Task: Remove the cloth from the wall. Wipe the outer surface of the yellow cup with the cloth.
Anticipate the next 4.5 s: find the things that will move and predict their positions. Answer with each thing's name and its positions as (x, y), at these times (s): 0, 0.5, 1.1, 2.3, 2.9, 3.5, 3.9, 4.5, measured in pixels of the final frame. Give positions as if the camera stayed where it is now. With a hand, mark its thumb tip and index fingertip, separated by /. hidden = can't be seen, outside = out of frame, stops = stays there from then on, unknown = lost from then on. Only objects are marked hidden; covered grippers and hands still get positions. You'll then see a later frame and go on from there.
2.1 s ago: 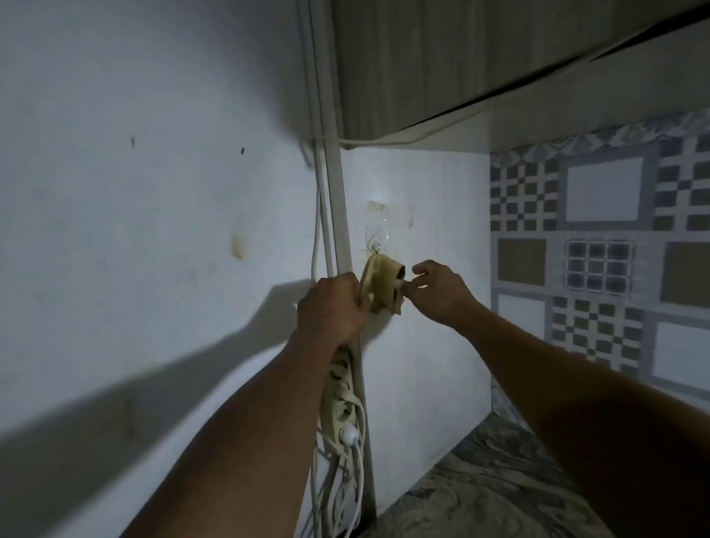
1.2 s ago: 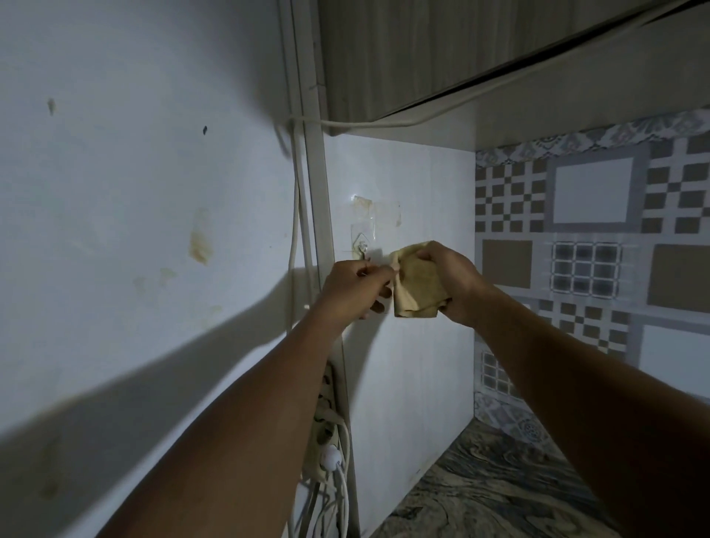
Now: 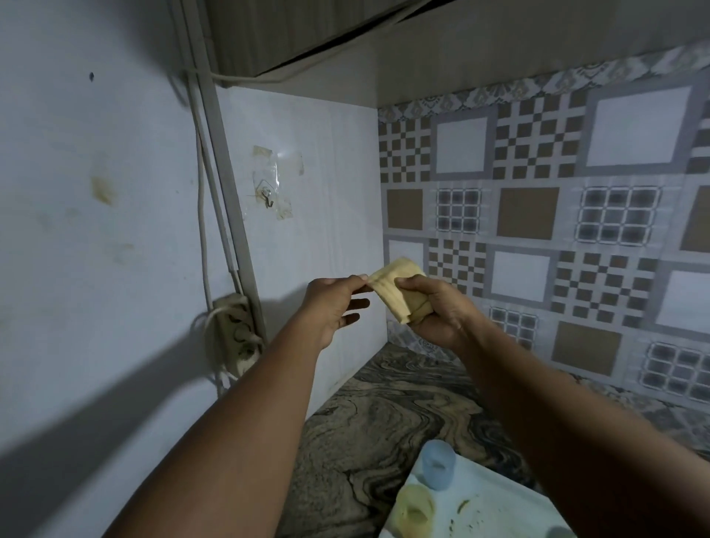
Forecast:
yellow-tan cloth: (399, 291) (479, 410) (484, 486) (434, 518) (434, 502) (437, 496) (437, 483) (467, 425)
translucent yellow cup: (414, 511) (414, 511) (414, 511) (413, 488) (424, 464) (426, 452) (434, 439) (431, 435)
left hand: (366, 277)/(369, 283) (444, 397)/(439, 405) (409, 506)/(419, 506) (407, 451)/(417, 455) (425, 434)/(433, 440) (426, 422)/(420, 445) (423, 414)/(433, 425) (431, 441)/(413, 407)
right hand: (395, 285)/(388, 281) (475, 399)/(471, 400) (482, 474)/(468, 469) (437, 467)/(407, 471) (442, 446)/(418, 451) (434, 450)/(399, 458) (441, 451)/(403, 454) (465, 423)/(444, 411)

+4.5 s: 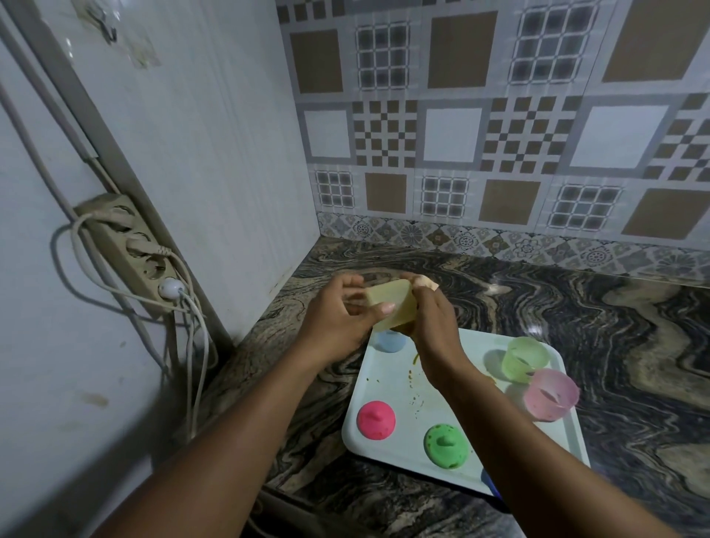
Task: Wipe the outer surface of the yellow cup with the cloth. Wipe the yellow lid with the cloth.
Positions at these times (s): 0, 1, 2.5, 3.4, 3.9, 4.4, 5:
yellow-tan cloth: (424, 286) (417, 289) (406, 376) (566, 354) (501, 340) (439, 377) (400, 351)
translucent yellow cup: (392, 303) (391, 315) (321, 385) stops
yellow lid: hidden hidden hidden (514, 424) (484, 361) (418, 308) (377, 303)
left hand: (395, 307)/(369, 281) (401, 342)/(385, 290) (334, 401)/(321, 358) (501, 415)/(512, 407) (468, 357)/(470, 351) (402, 310)/(401, 303) (371, 307)/(364, 314)
right hand: (422, 284)/(399, 279) (412, 281)/(392, 291) (395, 354)/(407, 364) (565, 343)/(551, 349) (516, 345)/(486, 335) (472, 384)/(431, 376) (423, 364)/(395, 353)

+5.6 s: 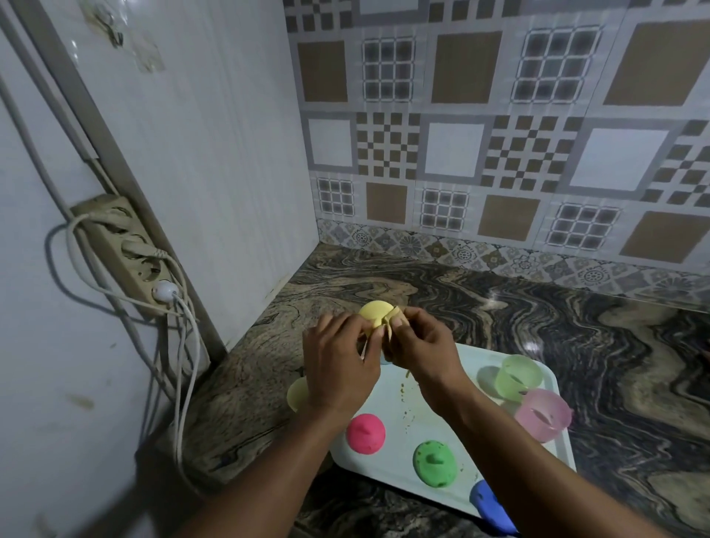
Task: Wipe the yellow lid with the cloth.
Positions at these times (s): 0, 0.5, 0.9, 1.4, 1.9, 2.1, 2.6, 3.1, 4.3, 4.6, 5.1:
yellow-tan cloth: (393, 322) (375, 316) (378, 317) (377, 310) (369, 318) (385, 334) (366, 332) (393, 333) (351, 383) (351, 385) (356, 397)
yellow lid: (376, 314) (369, 303) (360, 304) (331, 316) (308, 326) (342, 364) (333, 350) (309, 332) (274, 403) (271, 403) (271, 411)
left hand: (376, 329)/(369, 335) (361, 267)/(351, 309) (365, 262)/(366, 305) (333, 266)/(356, 302) (316, 292)/(345, 314) (347, 298)/(374, 332) (335, 283)/(348, 310) (301, 299)/(322, 311) (307, 387)/(301, 383) (308, 385)/(299, 388) (316, 386)/(300, 379)
right hand: (395, 318)/(383, 315) (379, 308)/(388, 307) (383, 307)/(393, 305) (377, 302)/(383, 302) (373, 317)/(379, 321) (388, 326)/(395, 327) (367, 317)/(374, 322) (400, 322)/(389, 332) (348, 358)/(351, 369) (347, 362)/(353, 373) (346, 361)/(340, 378)

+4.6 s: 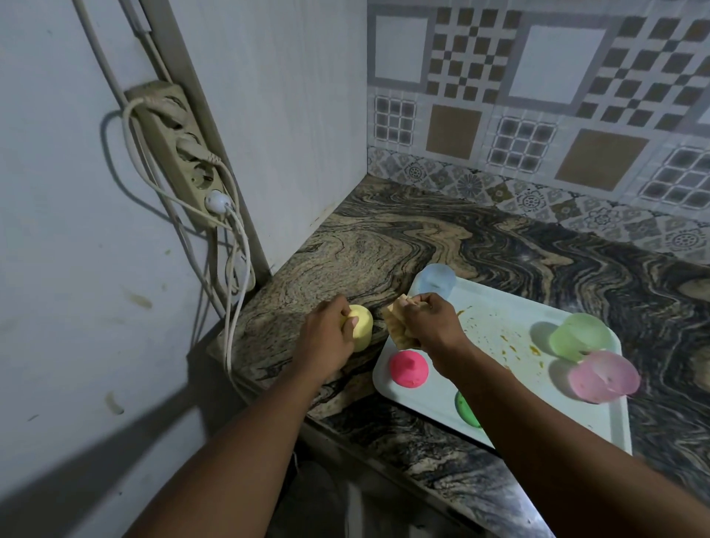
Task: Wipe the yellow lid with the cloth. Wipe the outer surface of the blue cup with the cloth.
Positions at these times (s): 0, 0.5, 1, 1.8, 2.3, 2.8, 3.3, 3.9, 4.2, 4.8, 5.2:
yellow-tan cloth: (401, 321) (406, 333) (411, 333) (523, 325) (496, 264) (514, 274) (522, 262) (521, 284) (531, 236) (515, 236) (514, 268)
yellow lid: (357, 321) (357, 322) (359, 322) (375, 325) stops
translucent blue cup: (435, 282) (435, 282) (435, 282) (450, 275) (498, 297) (505, 282) (514, 270) (518, 260) (527, 250) (509, 255) (501, 251)
left hand: (356, 316)/(347, 317) (364, 317)/(348, 309) (364, 318)/(351, 304) (447, 294)/(441, 287) (483, 273)/(490, 285) (486, 254)/(490, 275) (503, 256)/(507, 265) (515, 245)/(519, 246) (512, 247)/(511, 252) (498, 256)/(489, 222) (486, 279)/(493, 227)
right hand: (399, 297)/(402, 309) (401, 296)/(389, 313) (398, 316)/(391, 319) (531, 309)/(522, 307) (513, 260)/(485, 276) (513, 260)/(469, 278) (524, 250)/(489, 261) (526, 248)/(482, 259) (540, 236)/(510, 244) (529, 240)/(515, 268) (525, 242)/(490, 244)

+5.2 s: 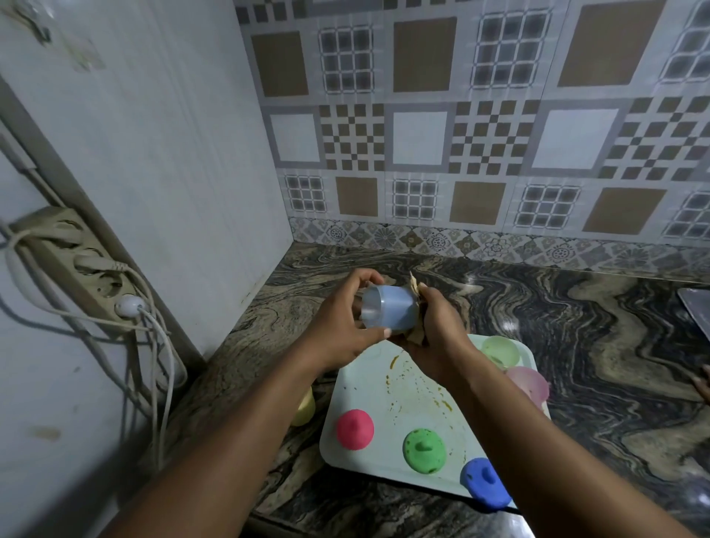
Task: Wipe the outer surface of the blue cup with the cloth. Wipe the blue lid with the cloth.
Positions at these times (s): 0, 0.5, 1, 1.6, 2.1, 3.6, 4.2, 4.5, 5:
yellow-tan cloth: (417, 313) (398, 283) (398, 286) (387, 286) (390, 347) (534, 433) (506, 457) (485, 445) (458, 398)
translucent blue cup: (389, 307) (381, 312) (380, 313) (373, 317) (316, 356) (307, 356) stops
blue lid: (486, 483) (486, 483) (486, 483) (486, 483) (486, 483) (495, 486) (494, 464) (474, 433) (402, 385)
left hand: (391, 331)/(384, 285) (381, 340)/(373, 285) (390, 335)/(373, 291) (379, 335)/(363, 289) (324, 363)/(304, 319) (478, 469)/(497, 457) (486, 440)/(483, 442) (466, 421)/(458, 426) (394, 376)/(386, 390)
right hand: (419, 289)/(394, 295) (403, 278)/(389, 296) (401, 281)/(386, 296) (396, 292)/(382, 302) (407, 322)/(378, 332) (530, 427)/(522, 435) (531, 482)/(494, 442) (510, 478)/(483, 429) (462, 382)/(444, 385)

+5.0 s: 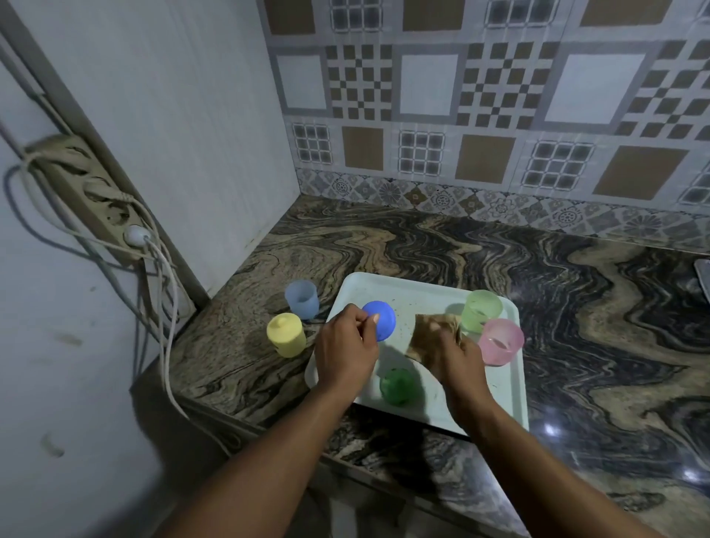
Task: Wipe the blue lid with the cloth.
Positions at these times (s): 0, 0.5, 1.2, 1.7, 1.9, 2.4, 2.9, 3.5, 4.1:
yellow-tan cloth: (429, 337) (381, 318) (380, 310) (375, 303) (372, 293) (362, 279) (365, 271) (365, 281) (363, 272)
blue lid: (377, 321) (362, 307) (361, 297) (358, 286) (348, 289) (342, 274) (344, 258) (346, 271) (338, 265)
left hand: (372, 313)/(364, 326) (356, 272)/(350, 295) (333, 256)/(346, 269) (332, 244)/(351, 263) (351, 234)/(356, 265) (331, 226)/(346, 255) (311, 219)/(338, 234) (313, 236)/(342, 254) (331, 220)/(347, 248)
right hand: (435, 322)/(419, 325) (383, 299)/(375, 304) (380, 290)/(386, 294) (375, 284)/(380, 285) (368, 273)/(372, 277) (364, 264)/(367, 268) (365, 257)/(367, 262) (368, 268)/(370, 272) (365, 253)/(366, 255)

